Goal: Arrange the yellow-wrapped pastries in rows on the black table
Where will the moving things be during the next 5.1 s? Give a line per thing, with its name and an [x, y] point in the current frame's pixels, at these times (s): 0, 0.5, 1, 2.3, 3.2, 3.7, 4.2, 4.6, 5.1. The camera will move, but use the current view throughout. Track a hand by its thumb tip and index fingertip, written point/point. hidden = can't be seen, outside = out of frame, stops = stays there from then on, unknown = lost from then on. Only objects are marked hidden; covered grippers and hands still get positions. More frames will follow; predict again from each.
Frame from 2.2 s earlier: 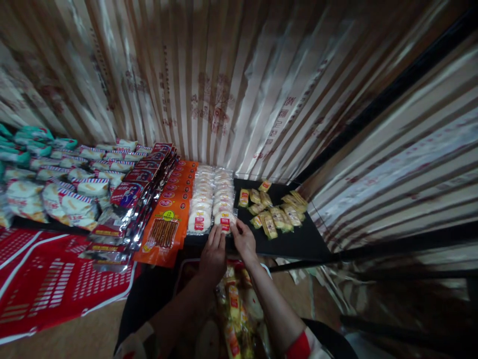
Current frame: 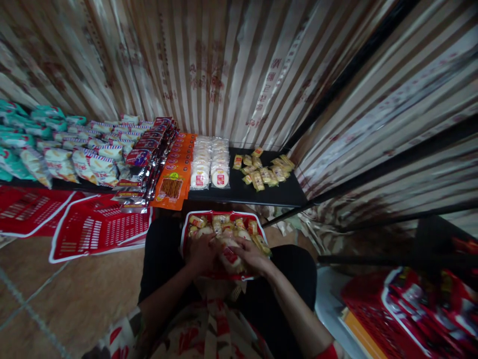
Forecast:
round white rice cracker packet: [231, 255] [225, 232] [225, 197] [220, 180] stops
round white rice cracker packet: hidden hidden hidden hidden hidden hidden [218, 234] [218, 225] [215, 211]
right hand: [231, 248]/[226, 242] [228, 229]/[227, 226] [231, 197]/[232, 199] [226, 182]/[229, 179] [218, 237]/[212, 231] [217, 241]/[210, 239] [227, 228]/[224, 228] [227, 227]/[226, 228] [222, 208]/[220, 207]

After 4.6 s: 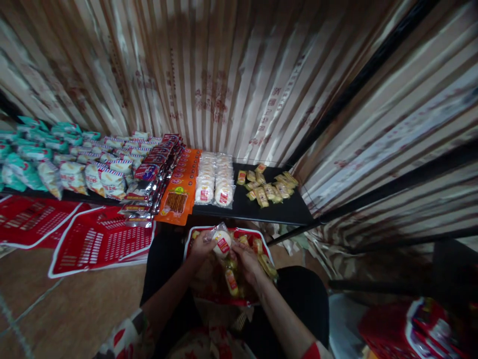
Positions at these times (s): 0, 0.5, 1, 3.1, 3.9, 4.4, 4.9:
round white rice cracker packet: [221, 242] [219, 229] [206, 201] stops
round white rice cracker packet: hidden hidden hidden hidden [214, 249] [221, 239] [228, 211]
left hand: [217, 241]/[216, 235] [216, 224]/[218, 216] [207, 207]/[199, 193] [209, 274]/[212, 267] [214, 237]/[214, 248] [215, 219]/[220, 232] [221, 206]/[225, 201]
right hand: [230, 245]/[230, 245] [226, 225]/[224, 223] [212, 198]/[210, 200] [218, 264]/[209, 262] [222, 250]/[221, 230] [226, 243]/[222, 228] [227, 215]/[229, 218]

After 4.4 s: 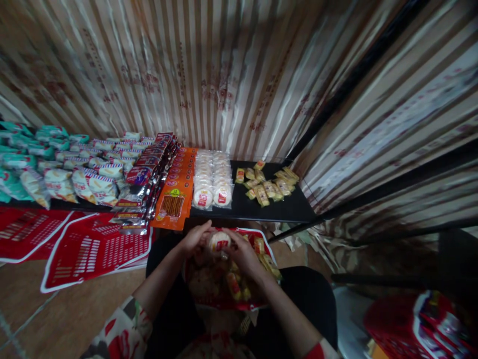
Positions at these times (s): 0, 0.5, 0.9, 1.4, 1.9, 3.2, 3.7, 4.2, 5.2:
round white rice cracker packet: [220, 243] [227, 213] [227, 204] [224, 201] stops
round white rice cracker packet: hidden hidden hidden hidden hidden [249, 260] [242, 260] [227, 242] [205, 205]
left hand: [213, 223]/[219, 235] [220, 208]/[223, 202] [218, 203]/[219, 193] [217, 208]/[211, 194] [217, 207]/[211, 194] [234, 274]/[241, 270] unknown
right hand: [226, 247]/[221, 231] [226, 217]/[228, 219] [231, 205]/[233, 213] [228, 205]/[234, 200] [228, 202]/[232, 198] [253, 266]/[249, 266] [252, 252]/[249, 253] [237, 241]/[239, 239] [224, 206]/[230, 196]

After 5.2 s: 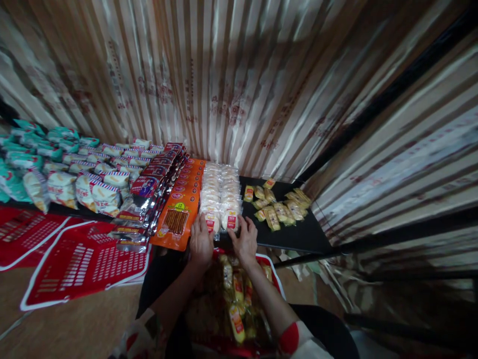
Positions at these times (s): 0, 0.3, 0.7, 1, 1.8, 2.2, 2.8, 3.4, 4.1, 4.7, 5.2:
round white rice cracker packet: hidden hidden hidden hidden hidden [247, 307] [237, 261] [232, 224] stops
left hand: [211, 230]/[204, 214] [210, 228]/[205, 212] [212, 226]/[204, 210] [213, 235]/[208, 219] [234, 316]/[243, 310] [233, 301]/[240, 294] [226, 265]/[229, 257] [215, 234]/[213, 219] [217, 233]/[213, 219] [203, 319]/[208, 304] [206, 307]/[212, 301]
right hand: [231, 228]/[238, 216] [230, 226]/[237, 215] [229, 226]/[237, 215] [250, 257]/[249, 249] [262, 315]/[263, 318] [257, 292]/[252, 291] unknown

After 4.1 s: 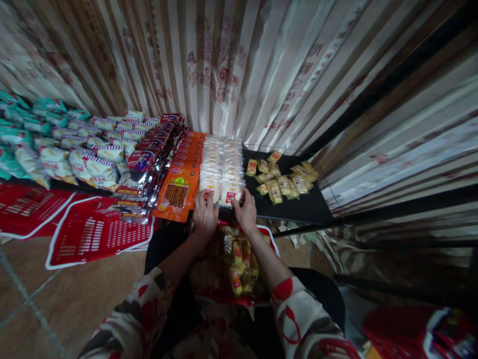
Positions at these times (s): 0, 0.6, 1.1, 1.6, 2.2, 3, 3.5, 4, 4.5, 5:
round white rice cracker packet: hidden hidden hidden [221, 249] [228, 239] [234, 203] [231, 200] stops
left hand: [218, 207]/[213, 193] [205, 279]/[210, 267] [208, 270]/[213, 265] [217, 241]/[219, 241] [220, 240]/[224, 233] [220, 204]/[220, 190] [222, 203]/[213, 187] [223, 202]/[214, 187] [223, 205]/[213, 189] [203, 261]/[200, 245]

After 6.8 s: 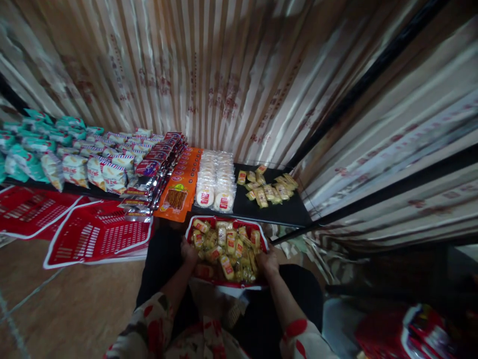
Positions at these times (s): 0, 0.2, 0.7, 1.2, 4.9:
left hand: [192, 248]/[186, 238] [193, 250]/[186, 238] [209, 248]/[207, 237] [207, 240]/[208, 234] [200, 153]/[202, 152]
right hand: [263, 254]/[264, 244] [265, 254]/[266, 246] [258, 244]/[257, 237] unknown

